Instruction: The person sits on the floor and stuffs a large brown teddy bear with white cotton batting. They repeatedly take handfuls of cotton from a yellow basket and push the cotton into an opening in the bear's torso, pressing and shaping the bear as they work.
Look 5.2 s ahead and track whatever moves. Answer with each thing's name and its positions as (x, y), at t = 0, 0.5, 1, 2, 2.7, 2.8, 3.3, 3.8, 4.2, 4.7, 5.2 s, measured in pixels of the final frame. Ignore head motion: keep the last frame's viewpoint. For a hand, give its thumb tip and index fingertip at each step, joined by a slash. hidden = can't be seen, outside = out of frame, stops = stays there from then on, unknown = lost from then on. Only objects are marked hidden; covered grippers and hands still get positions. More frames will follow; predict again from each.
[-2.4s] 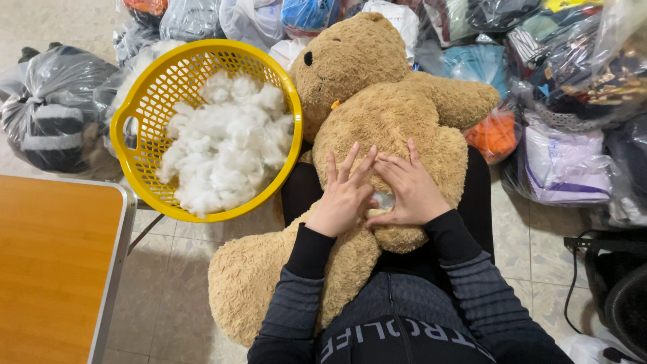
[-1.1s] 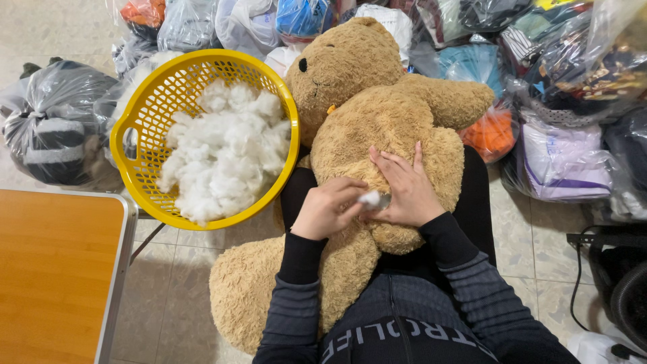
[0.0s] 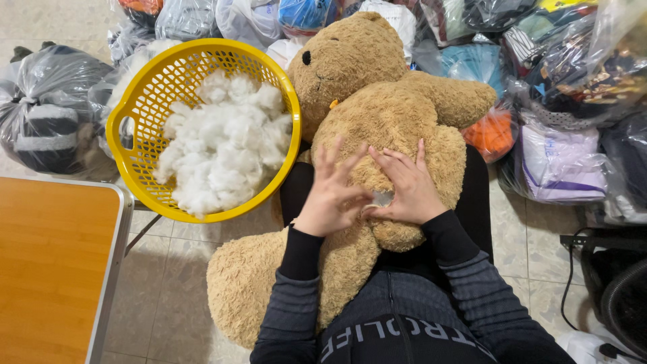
small white cotton tuft: (381, 198) (384, 201) (381, 200) (367, 195) (352, 180) (353, 179) (364, 194) hidden hidden hidden hidden
left hand: (365, 206)/(366, 203) (375, 202)/(380, 193) (373, 192)/(370, 194) (368, 206)/(360, 184) (329, 174)/(335, 170) (338, 171)/(338, 163) (359, 194)/(369, 180) (251, 162)/(229, 164) (308, 155)/(290, 142) (380, 202)/(377, 191) (387, 208)/(390, 194)

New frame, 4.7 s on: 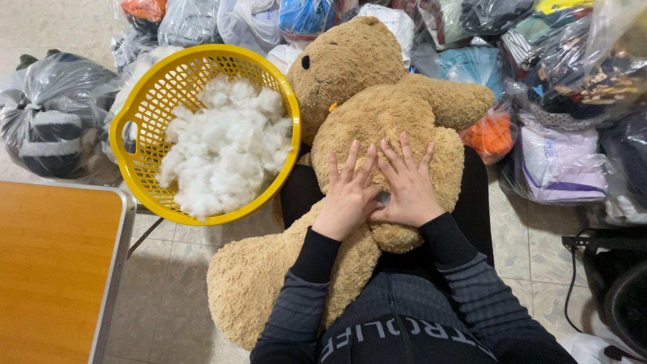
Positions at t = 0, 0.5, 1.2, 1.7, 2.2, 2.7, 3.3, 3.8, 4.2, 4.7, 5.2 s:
white cotton clump: hidden hidden (382, 201) (384, 203) (388, 203) (382, 202) (376, 202) (367, 198) (378, 196) (380, 200) (371, 194)
left hand: (381, 202)/(377, 191) (388, 208)/(390, 195) (366, 203)/(355, 202) (387, 204)/(379, 199) (388, 210)/(383, 203) (383, 207)/(370, 203) (367, 205)/(356, 197) (347, 194)/(341, 183) (372, 205)/(390, 186) (365, 195)/(371, 191) (342, 180)/(342, 175)
right hand: (365, 216)/(375, 150) (368, 230)/(382, 147) (370, 228)/(378, 148) (369, 225)/(377, 148) (373, 232)/(381, 147) (373, 228)/(377, 150) (376, 233)/(371, 154) (374, 229)/(372, 153) (371, 228)/(371, 154) stops

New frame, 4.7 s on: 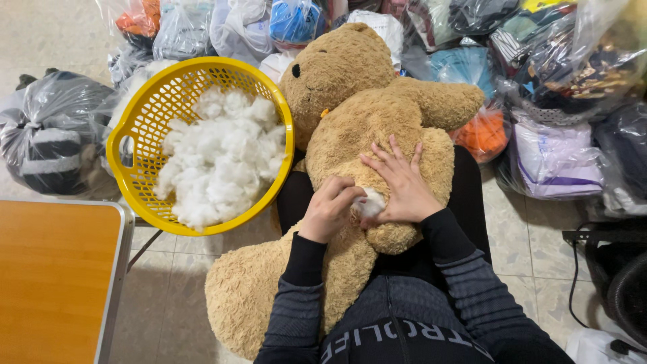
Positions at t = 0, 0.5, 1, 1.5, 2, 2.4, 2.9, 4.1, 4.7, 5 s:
white cotton clump: (370, 202) (362, 197) (373, 192) (369, 194) (299, 155) hidden hidden hidden hidden hidden
fluffy white cotton wad: hidden hidden hidden hidden (367, 199) (367, 199) (372, 206) (362, 204) (335, 202) (323, 191)
left hand: (356, 198)/(361, 193) (332, 184)/(332, 179) (382, 216)/(392, 180) (364, 191)/(373, 177) (299, 168)/(305, 148) (289, 162)/(262, 140) (369, 216)/(377, 200) (358, 213)/(355, 197) (349, 201)/(349, 198) (321, 192)/(322, 183)
right hand: (366, 226)/(360, 156) (363, 229)/(362, 155) (365, 217)/(367, 156) (364, 222)/(364, 153) (358, 225)/(364, 152) (358, 225)/(365, 153) (361, 220)/(367, 153) (373, 201)/(374, 199) (339, 196)/(341, 191) (336, 210)/(342, 176)

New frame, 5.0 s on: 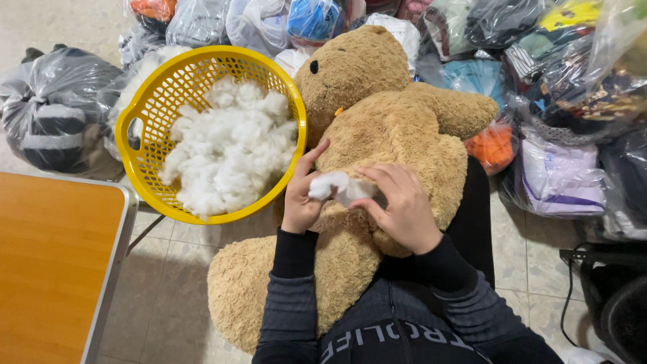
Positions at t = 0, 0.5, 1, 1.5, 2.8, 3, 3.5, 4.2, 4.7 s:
fluffy white cotton wad: (337, 187) (341, 189) (231, 141) hidden hidden hidden hidden hidden hidden
wispy white cotton bunch: hidden hidden hidden (391, 195) (384, 201) (385, 201) (381, 199) stops
left hand: (336, 187)/(337, 179) (335, 191)/(343, 175) (228, 167)/(230, 159) (348, 179)/(346, 171) (367, 200)/(374, 198) (368, 204)/(376, 198) (389, 206)/(378, 200) (372, 191)/(369, 194) (374, 205)/(379, 198)
right hand: (351, 206)/(360, 172) (366, 201)/(359, 176) (377, 190)/(376, 170) (399, 182)/(394, 166) (390, 220)/(400, 170) (392, 218)/(401, 170) (384, 221)/(395, 173) stops

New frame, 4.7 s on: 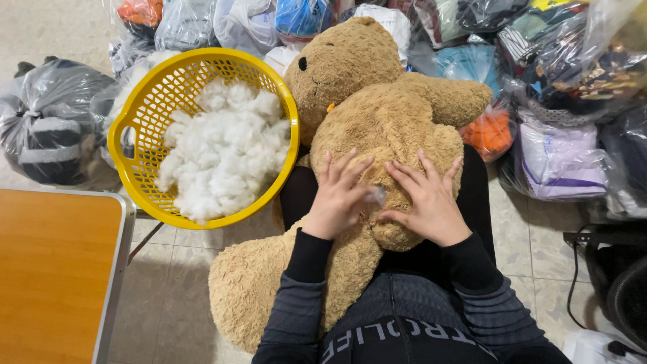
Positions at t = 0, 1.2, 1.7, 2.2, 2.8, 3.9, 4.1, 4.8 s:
wispy white cotton bunch: (374, 195) (347, 188) (355, 182) (366, 191) (348, 189) (370, 191) (370, 183) (374, 198)
left hand: (371, 200)/(374, 194) (346, 184)/(349, 189) (350, 185)/(352, 151) (366, 198)/(373, 179) (351, 189)/(359, 179) (365, 190)/(371, 183) (356, 181)/(361, 177) (377, 196)/(380, 188)
right hand: (379, 220)/(387, 164) (374, 216)/(376, 172) (380, 201)/(383, 184) (392, 202)/(395, 195) (386, 193)/(384, 196) (423, 178)/(427, 183) (443, 166)/(446, 170) (391, 202)/(399, 180)

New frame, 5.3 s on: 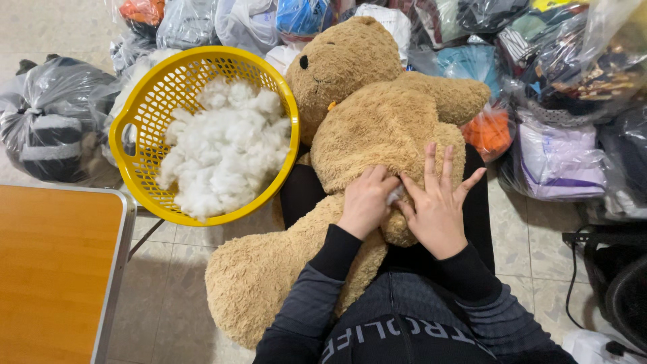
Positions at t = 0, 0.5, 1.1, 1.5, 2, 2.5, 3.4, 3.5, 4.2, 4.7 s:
large brown teddy bear: (374, 142) (376, 141) (377, 145) (374, 142) (369, 146) (372, 145) (375, 144) (372, 145) (368, 153) (368, 153)
wispy white cotton bunch: (393, 194) (379, 187) (371, 186) (374, 189) (366, 192) (357, 188) (338, 172) (333, 176) (208, 145) hidden
left hand: (394, 196)/(396, 183) (365, 187)/(367, 182) (366, 189)/(370, 179) (367, 192)/(371, 182) (380, 203)/(377, 174) (360, 188)/(359, 179) (345, 174)/(338, 164) (340, 176)/(333, 165) (204, 179)/(186, 183) (283, 156)/(259, 138)
right hand: (398, 202)/(402, 176) (411, 200)/(414, 177) (399, 193)/(401, 187) (403, 193)/(401, 187) (383, 187)/(381, 188) (377, 180)/(379, 160) (366, 193)/(372, 161) (353, 194)/(356, 157) (231, 146)/(237, 107) (289, 154)/(282, 118)

